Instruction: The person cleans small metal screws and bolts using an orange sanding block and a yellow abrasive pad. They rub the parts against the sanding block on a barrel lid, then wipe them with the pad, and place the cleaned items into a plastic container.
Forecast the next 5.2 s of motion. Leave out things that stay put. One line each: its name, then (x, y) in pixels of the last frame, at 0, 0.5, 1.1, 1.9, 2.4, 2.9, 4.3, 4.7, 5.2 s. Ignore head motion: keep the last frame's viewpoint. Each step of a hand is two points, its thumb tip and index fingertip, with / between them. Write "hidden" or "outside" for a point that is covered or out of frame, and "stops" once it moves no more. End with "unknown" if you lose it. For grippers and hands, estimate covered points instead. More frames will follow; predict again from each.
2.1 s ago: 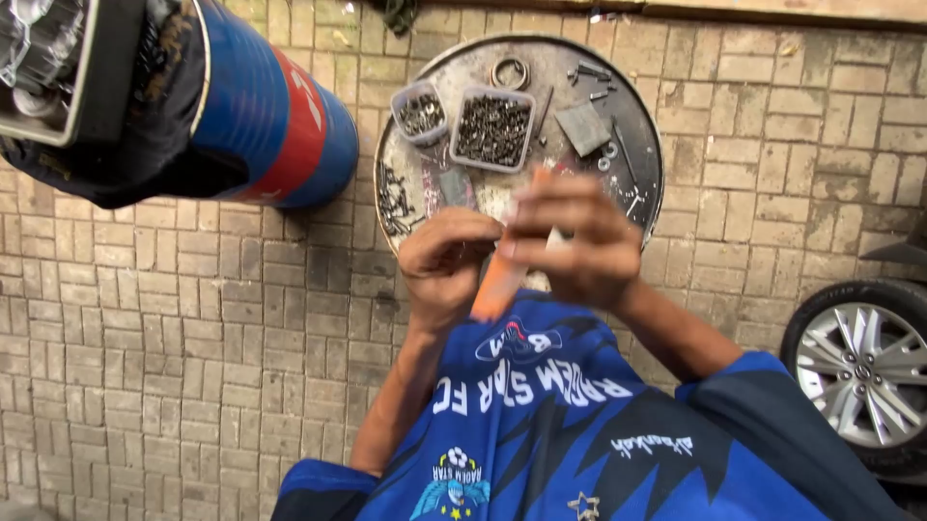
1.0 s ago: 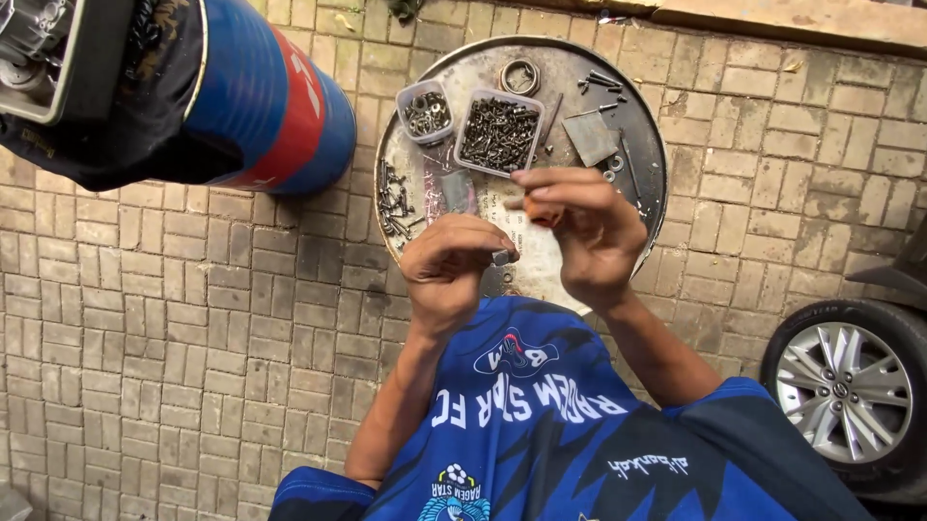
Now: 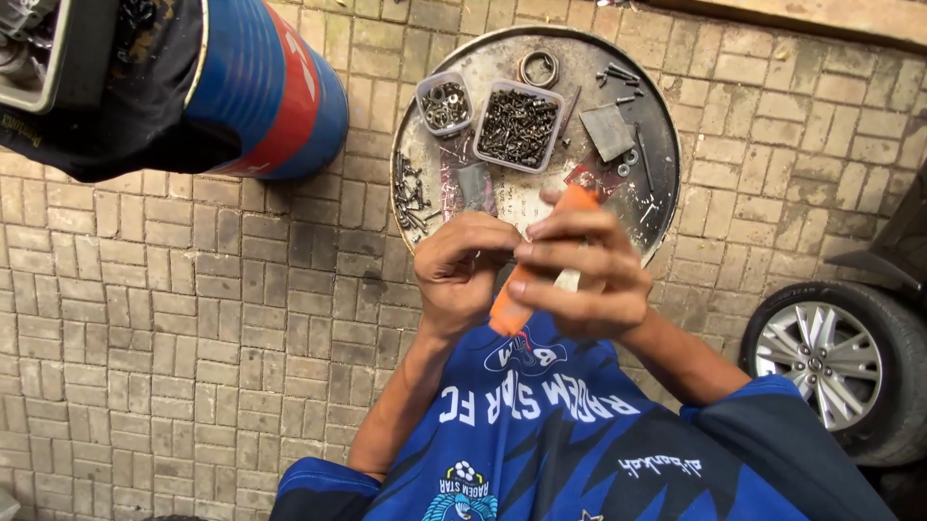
orange sanding block: (542, 260) (590, 175) (536, 240) (599, 197) (589, 228) (582, 262) (635, 251) (585, 281) (587, 286)
small steel bolt: (518, 259) (497, 252) (499, 238) (526, 248) (524, 255) (523, 262) (515, 268) (515, 267) (495, 245)
left hand: (505, 239)/(520, 253) (493, 247)/(508, 248) (502, 237)/(499, 228) (528, 244)/(525, 240) (524, 240)/(530, 253) (517, 249)/(532, 257) (524, 260)/(526, 263) (516, 258)/(519, 265) (512, 252)/(524, 264)
right hand: (521, 290)/(510, 299) (589, 175)/(571, 160) (490, 296)/(507, 221) (561, 237)/(544, 239) (548, 272)/(523, 281) (540, 298)/(512, 313) (561, 254)/(560, 244) (528, 297)/(518, 302) (532, 302)/(513, 309)

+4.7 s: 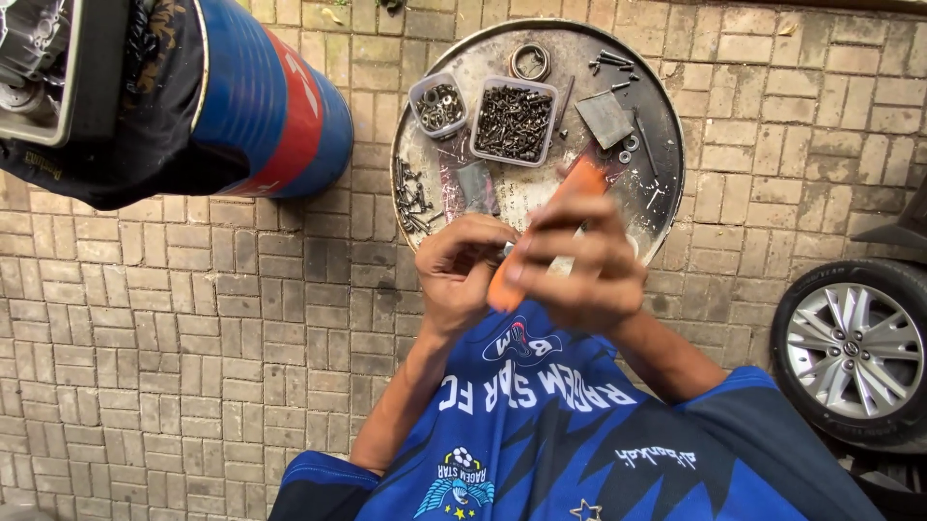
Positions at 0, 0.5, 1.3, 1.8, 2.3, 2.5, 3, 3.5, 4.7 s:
orange sanding block: (546, 234) (546, 237) (502, 186) (516, 175) stops
yellow and gray abrasive pad: (477, 190) (477, 190) (477, 190) (477, 190) (477, 190) (465, 182) (507, 186) (648, 282) (703, 256)
small steel bolt: (508, 249) (488, 229) (461, 203) (438, 216) (407, 207) (407, 220) (450, 241) (551, 268) (599, 262)
left hand: (508, 240)/(512, 246) (503, 233)/(516, 244) (464, 207)/(462, 199) (440, 222)/(434, 216) (413, 210)/(402, 204) (410, 224)/(401, 218) (455, 249)/(444, 238) (545, 270)/(542, 257) (585, 255)/(595, 255)
right hand: (518, 275)/(510, 281) (521, 278)/(504, 288) (506, 181)/(506, 159) (571, 161)/(576, 167) (476, 201)/(495, 187) (464, 200)/(485, 172) (504, 174)/(507, 161) (583, 283)/(577, 280) (631, 275)/(610, 267)

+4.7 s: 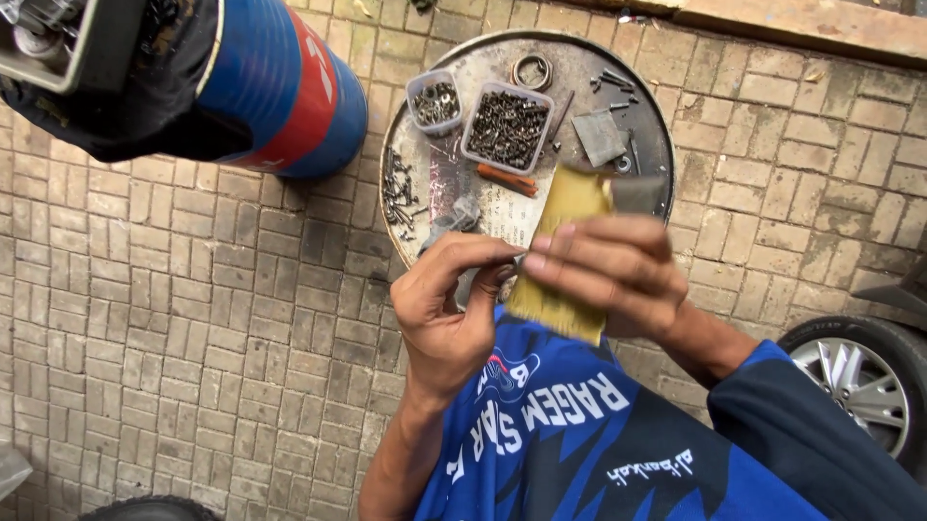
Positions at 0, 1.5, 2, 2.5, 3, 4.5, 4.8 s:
yellow and gray abrasive pad: (571, 253) (614, 276) (616, 287) (584, 284) (573, 313) hidden (549, 509)
small steel bolt: (519, 260) (537, 273) (538, 272) (532, 271) (530, 276) (526, 317) (522, 308)
left hand: (505, 252)/(515, 253) (520, 259)/(541, 267) (518, 258)/(542, 267) (517, 260)/(530, 265) (516, 262)/(525, 267) (503, 302)/(534, 319) (497, 294)/(530, 309)
right hand: (551, 279)/(531, 268) (577, 271)/(561, 266) (574, 269)/(559, 269) (564, 277)/(549, 270) (562, 281)/(544, 285) (568, 323)/(545, 314) (554, 330)/(540, 320)

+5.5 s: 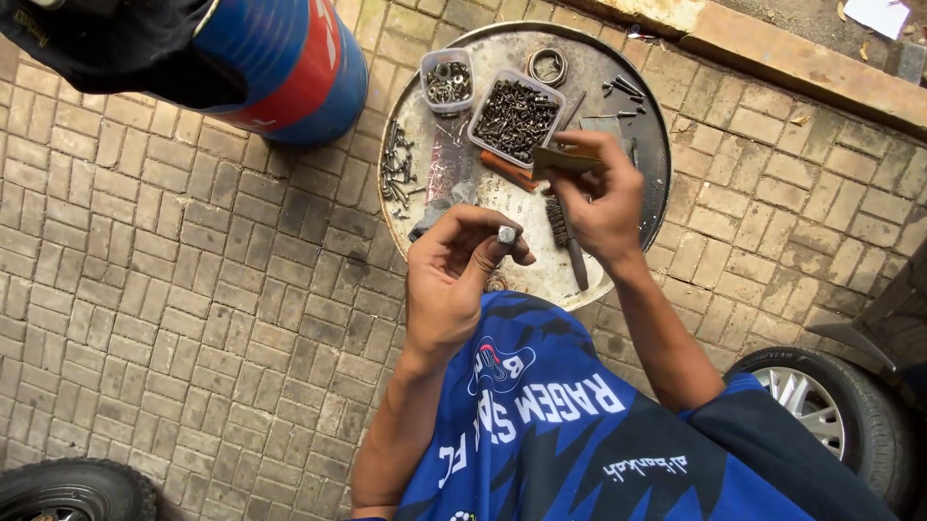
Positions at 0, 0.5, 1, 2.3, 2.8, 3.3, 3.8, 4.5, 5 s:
yellow and gray abrasive pad: (565, 162) (519, 197) (485, 195) stops
gray rag: (439, 214) (439, 214) (443, 213) (450, 232) (469, 223) (464, 228) (426, 200) (460, 232) (464, 228)
small steel bolt: (505, 234) (466, 210) (407, 195) hidden (439, 244) (443, 224) (447, 214) (481, 224) hidden
left hand: (505, 236)/(515, 230) (475, 214)/(471, 203) (406, 197)/(401, 191) (420, 224)/(438, 230) (436, 234)/(440, 240) (441, 224)/(443, 221) (445, 215)/(446, 211) (446, 228)/(448, 226) (450, 219)/(448, 213)
right hand: (547, 167)/(559, 132) (514, 190)/(515, 173) (437, 230)/(458, 196) (438, 245)/(458, 224) (472, 223)/(477, 219) (457, 207)/(460, 191) (447, 224)/(452, 210) (478, 229)/(479, 228) (451, 207)/(455, 207)

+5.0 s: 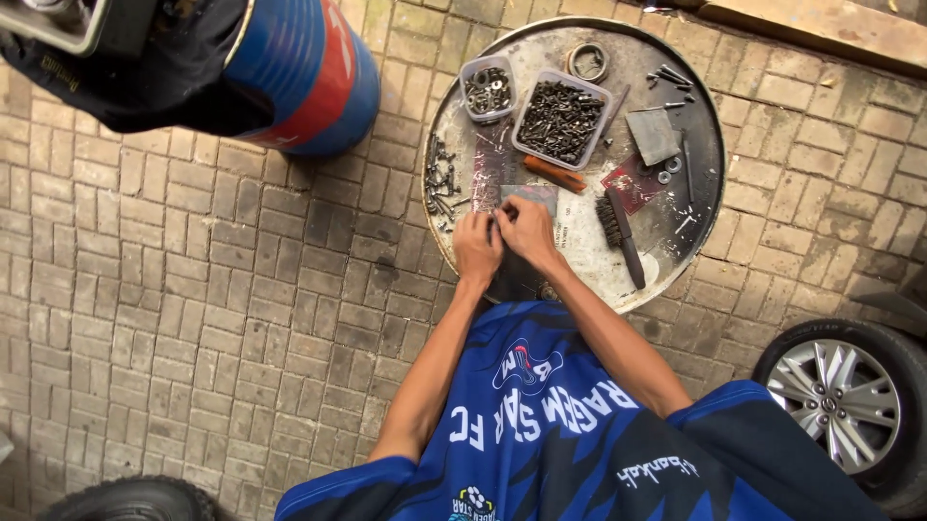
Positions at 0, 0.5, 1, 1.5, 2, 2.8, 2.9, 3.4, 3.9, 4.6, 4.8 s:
left hand: (494, 226)/(491, 220) (502, 239)/(496, 225) (503, 249)/(495, 232) (505, 249)/(496, 232) (506, 249)/(497, 232) (507, 243)/(498, 233) (505, 244)/(498, 234) (505, 235)/(495, 233) (505, 229)/(494, 227) (498, 237)/(491, 227) (502, 242)/(490, 223)
right hand: (495, 214)/(498, 213) (441, 186)/(440, 168) (443, 188)/(446, 174) (438, 183)/(446, 162) (442, 175)/(446, 160) (449, 163)/(446, 162) (445, 168)/(449, 167) (442, 176)/(442, 175) (439, 163)/(435, 162) (429, 200)/(422, 180) (428, 200)/(425, 185)

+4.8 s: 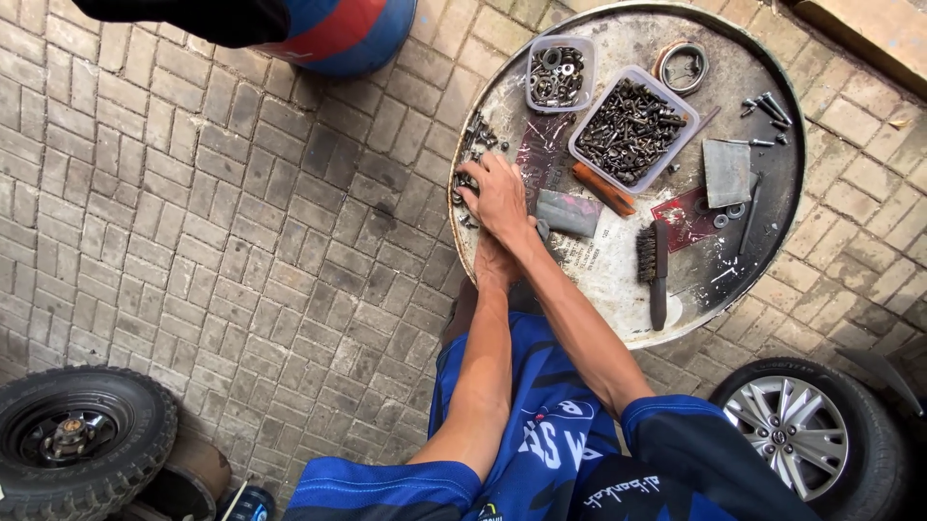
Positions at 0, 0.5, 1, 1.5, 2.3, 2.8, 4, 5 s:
right hand: (460, 189)/(461, 172) (457, 191)/(460, 178) (481, 175)/(487, 165) (650, 174)/(667, 155) (769, 150)/(775, 146) (669, 173)/(677, 167) (612, 110)/(616, 111) (569, 66)/(563, 42)

